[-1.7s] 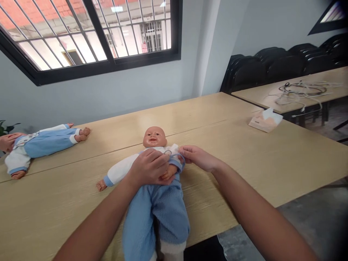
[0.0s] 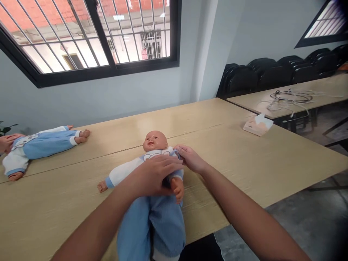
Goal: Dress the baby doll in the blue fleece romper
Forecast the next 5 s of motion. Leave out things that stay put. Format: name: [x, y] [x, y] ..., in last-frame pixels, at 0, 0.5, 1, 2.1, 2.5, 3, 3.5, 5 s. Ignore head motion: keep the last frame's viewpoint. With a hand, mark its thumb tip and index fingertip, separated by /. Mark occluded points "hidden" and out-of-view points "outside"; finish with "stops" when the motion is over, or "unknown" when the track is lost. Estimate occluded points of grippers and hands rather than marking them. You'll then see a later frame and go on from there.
baby doll in blue and white romper: [153, 181] [154, 182] [154, 184] [152, 175] [153, 172] [153, 172] [154, 177] [151, 181]
right hand: [175, 147]/[176, 154] [174, 148]/[177, 155] [167, 151]/[166, 155] [170, 153]/[174, 156] [173, 158]/[172, 163] unknown

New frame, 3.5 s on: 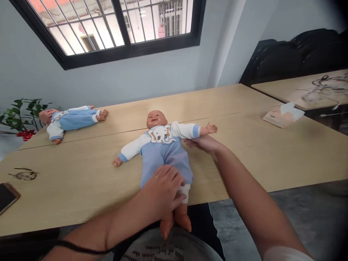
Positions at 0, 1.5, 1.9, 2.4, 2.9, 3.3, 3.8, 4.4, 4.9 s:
baby doll in blue and white romper: [163, 151] [159, 154] [159, 148] [154, 139] [154, 140] [154, 140] [152, 142] [152, 141] [157, 139]
left hand: [186, 197]/[182, 186] [180, 224]/[182, 213] [175, 191]/[175, 186] [151, 178]/[152, 174] [151, 176]/[150, 175] [151, 176]/[150, 177] [144, 180]/[143, 179] [137, 182]/[139, 185] [158, 143]/[156, 131]
right hand: [186, 137]/[185, 137] [186, 204]/[182, 208] [177, 173]/[178, 171] [173, 167]/[173, 165] [174, 174]/[178, 178] [162, 191]/[158, 190] [154, 193]/[153, 184] [151, 199]/[148, 196] [158, 140]/[159, 128]

